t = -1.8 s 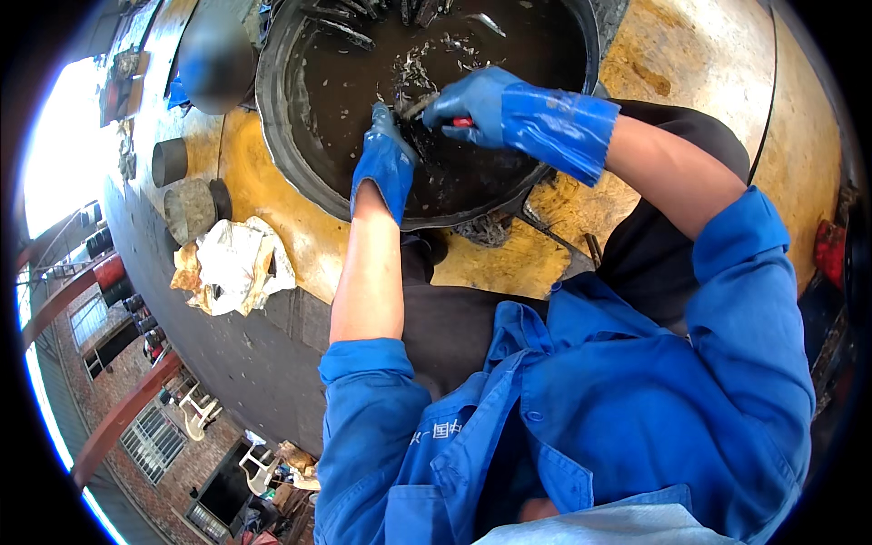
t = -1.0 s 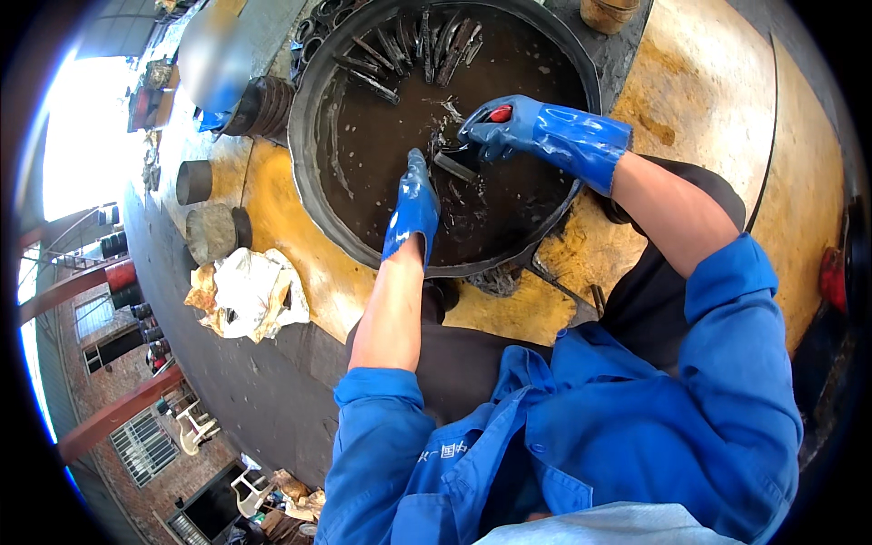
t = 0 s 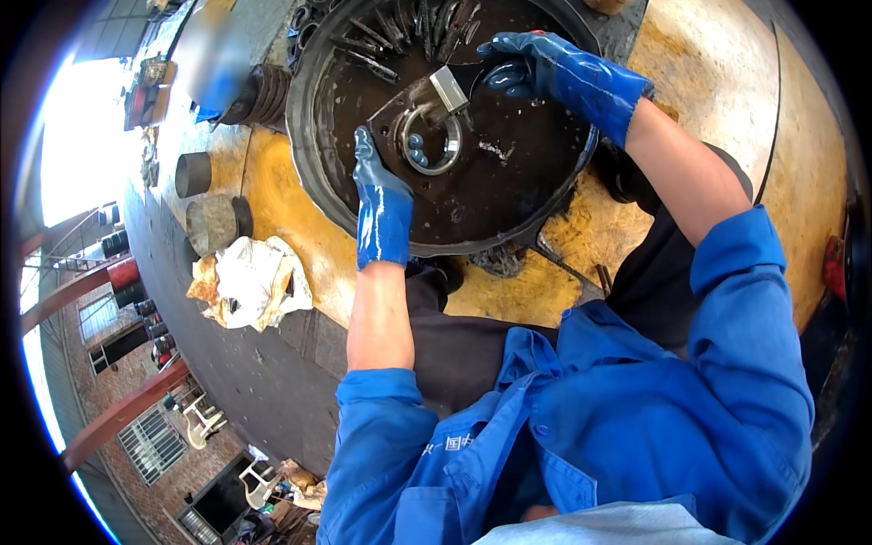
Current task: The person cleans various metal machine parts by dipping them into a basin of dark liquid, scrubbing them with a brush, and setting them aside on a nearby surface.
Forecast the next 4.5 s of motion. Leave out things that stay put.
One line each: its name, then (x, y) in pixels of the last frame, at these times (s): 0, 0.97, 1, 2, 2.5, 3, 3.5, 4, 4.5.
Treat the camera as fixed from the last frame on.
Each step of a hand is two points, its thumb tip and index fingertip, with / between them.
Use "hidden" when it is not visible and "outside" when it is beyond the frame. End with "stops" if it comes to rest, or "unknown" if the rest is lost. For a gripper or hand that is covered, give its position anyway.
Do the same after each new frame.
red-handled paintbrush: (469, 78) (482, 138) (477, 140) (455, 146) (484, 155) (478, 156) (473, 156) (488, 135) (504, 95)
square metal flange with ring: (426, 134) (411, 142) (409, 144) (427, 169) (435, 181) (438, 163) (440, 146) (435, 146) (471, 169)
left hand: (358, 131)/(385, 121) (408, 145)/(391, 133) (401, 144)/(388, 134) (403, 156)/(433, 151) (414, 159)/(413, 156) (430, 140)/(424, 144) (460, 148)/(434, 141) (464, 154)/(456, 158) (459, 192)/(467, 165)
right hand: (493, 40)/(480, 53) (486, 113)/(483, 122) (483, 114)/(479, 123) (464, 150)/(451, 145) (491, 157)/(481, 155) (477, 165)/(468, 160) (497, 170)/(484, 165) (485, 141)/(482, 137) (498, 91)/(497, 83)

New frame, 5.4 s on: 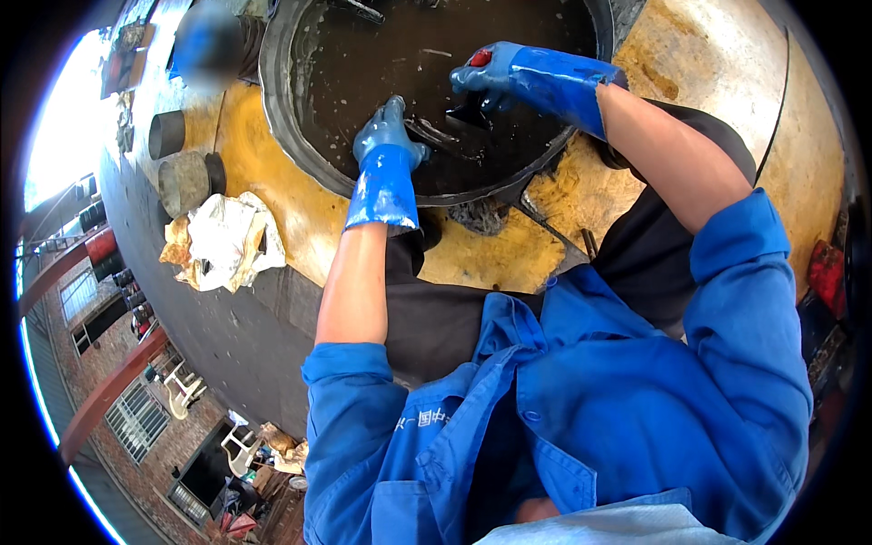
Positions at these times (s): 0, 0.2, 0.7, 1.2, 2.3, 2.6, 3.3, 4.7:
red-handled paintbrush: (471, 95) (476, 91) (478, 92) (462, 74) (520, 120) (479, 112) (440, 105) (509, 126)
square metal flange with ring: (432, 135) (437, 129) (443, 129) (449, 129) (443, 130) (442, 127) (449, 122) (444, 128)
left hand: (421, 150)/(396, 98) (426, 147)/(392, 103) (411, 138)/(414, 108) (404, 129)/(410, 101) (412, 112)/(415, 120) (412, 118)/(414, 114) (395, 101)/(424, 95) (389, 110)/(413, 106)
right hand: (453, 79)/(462, 86) (458, 67)/(469, 82) (459, 66)/(472, 80) (453, 37)/(457, 50) (521, 121)/(514, 115) (471, 113)/(465, 109) (460, 111)/(442, 107) (520, 131)/(500, 134)

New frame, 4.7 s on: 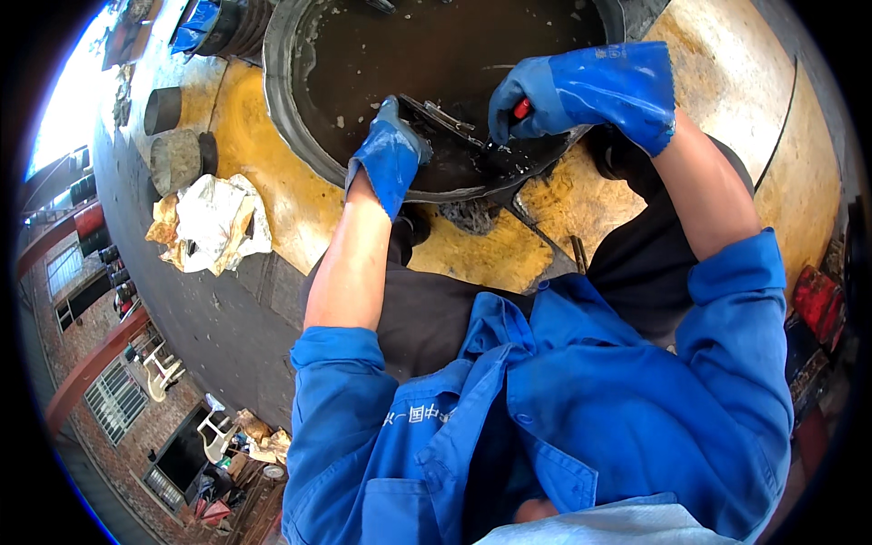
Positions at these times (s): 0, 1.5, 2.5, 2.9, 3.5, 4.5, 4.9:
red-handled paintbrush: (510, 128) hidden (446, 20) (467, 42) (453, 56) (462, 59) (452, 68)
square metal flange with ring: (441, 124) (423, 140) (404, 93) (385, 74) (387, 78) (410, 90) (413, 86)
left hand: (387, 102)/(411, 99) (409, 114)/(413, 120) (365, 78)/(374, 75) (331, 75)/(350, 62) (350, 68)/(359, 62) (388, 78)/(389, 74) (392, 73)/(391, 67)
right hand: (520, 134)/(500, 134) (458, 65)/(462, 63) (461, 10)/(453, 7) (471, 27)/(470, 24) (465, 65)/(457, 56) (495, 87)/(459, 75) (476, 109)/(453, 102)

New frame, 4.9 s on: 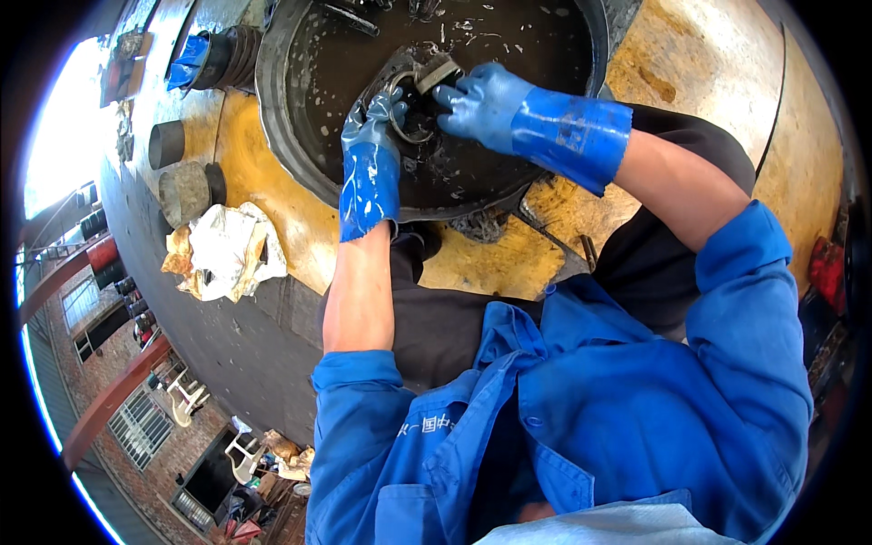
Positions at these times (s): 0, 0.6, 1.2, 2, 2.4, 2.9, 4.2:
red-handled paintbrush: (444, 82) (454, 77) (453, 102) (428, 117) (447, 56) (462, 68) (418, 85)
square metal flange with ring: (409, 104) (415, 106) (413, 108) (402, 109) (413, 109) (406, 108) (416, 130)
left hand: (387, 93)/(386, 86) (400, 95)/(400, 86) (391, 99)/(393, 93) (378, 100)/(387, 106) (388, 94)/(385, 100) (383, 109)/(384, 106) (401, 110)/(387, 96)
right hand: (473, 120)/(450, 116) (499, 88)/(461, 87) (494, 118)/(458, 119) (479, 134)/(434, 135) (460, 57)/(446, 48) (461, 62)/(455, 59) (415, 58)/(416, 60)

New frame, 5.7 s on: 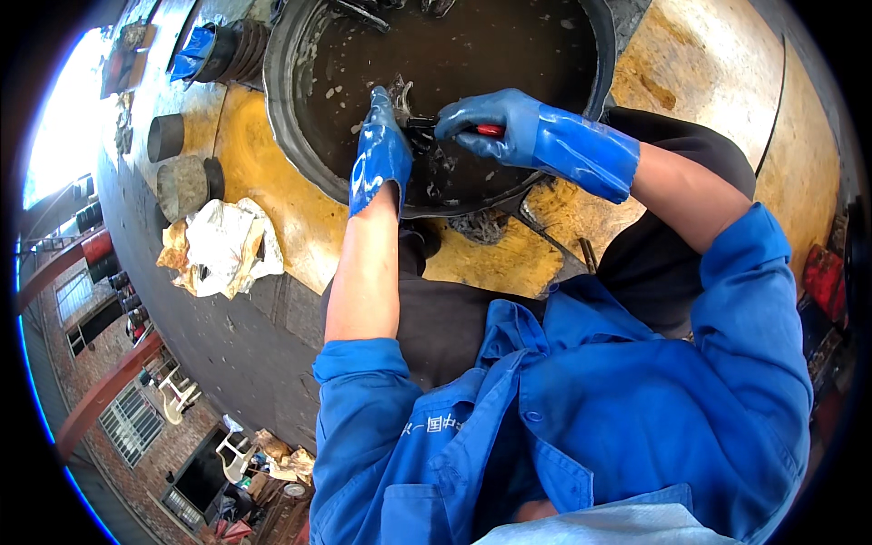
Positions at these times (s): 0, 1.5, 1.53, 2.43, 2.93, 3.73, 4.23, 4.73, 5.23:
red-handled paintbrush: (441, 128) (454, 109) (452, 110) (454, 94) (467, 103) (443, 89) (474, 68) (463, 118) (479, 66)
square metal flange with ring: (406, 120) (421, 100) (421, 101) (425, 105) (423, 101) (423, 101) (426, 94) (429, 88) (411, 93)
left hand: (388, 106)/(384, 101) (405, 80)/(411, 85) (404, 79)/(409, 85) (396, 77)/(412, 85) (400, 74)/(417, 85) (393, 80)/(403, 92) (411, 79)/(414, 82) (423, 80)/(428, 86) (379, 77)/(387, 79)
right hand: (465, 135)/(442, 128) (467, 115)/(451, 113) (465, 117)/(449, 116) (470, 82)/(460, 79) (485, 118)/(471, 110) (479, 104)/(453, 94) (485, 75)/(474, 66) (472, 128)/(458, 118) (494, 66)/(480, 58)

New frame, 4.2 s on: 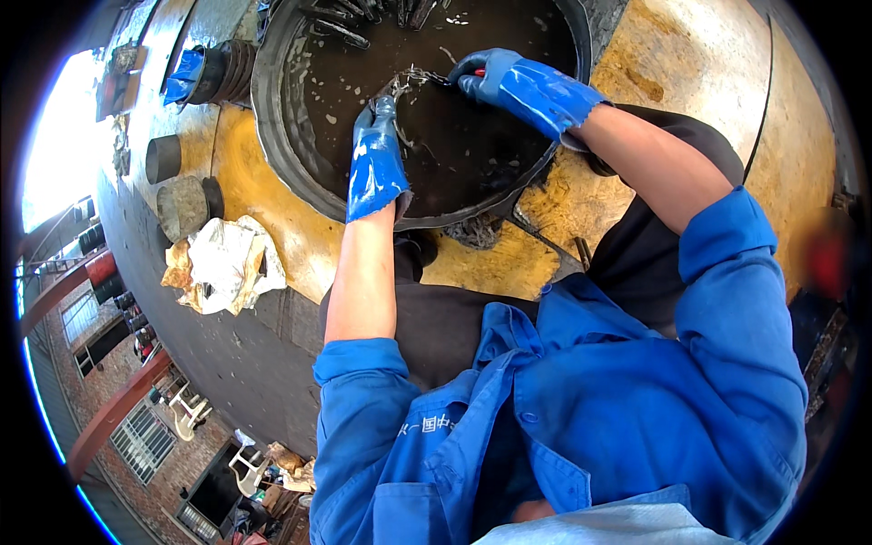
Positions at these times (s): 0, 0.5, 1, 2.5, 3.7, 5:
red-handled paintbrush: (451, 79) (442, 130) (452, 77) (426, 93) (462, 14) (478, 52)
square metal flange with ring: (405, 109) (407, 103) (390, 109) (355, 103) (373, 127) hidden
left hand: (388, 96)/(393, 98) (400, 96)/(407, 101) (357, 97)/(366, 97) (316, 125)/(336, 106) (307, 123)/(330, 112) (413, 110)/(398, 101)
right hand: (462, 85)/(451, 77) (451, 139)/(438, 130) (467, 77)/(452, 70) (452, 56)/(448, 65) (503, 7)/(485, 1) (482, 46)/(485, 41)

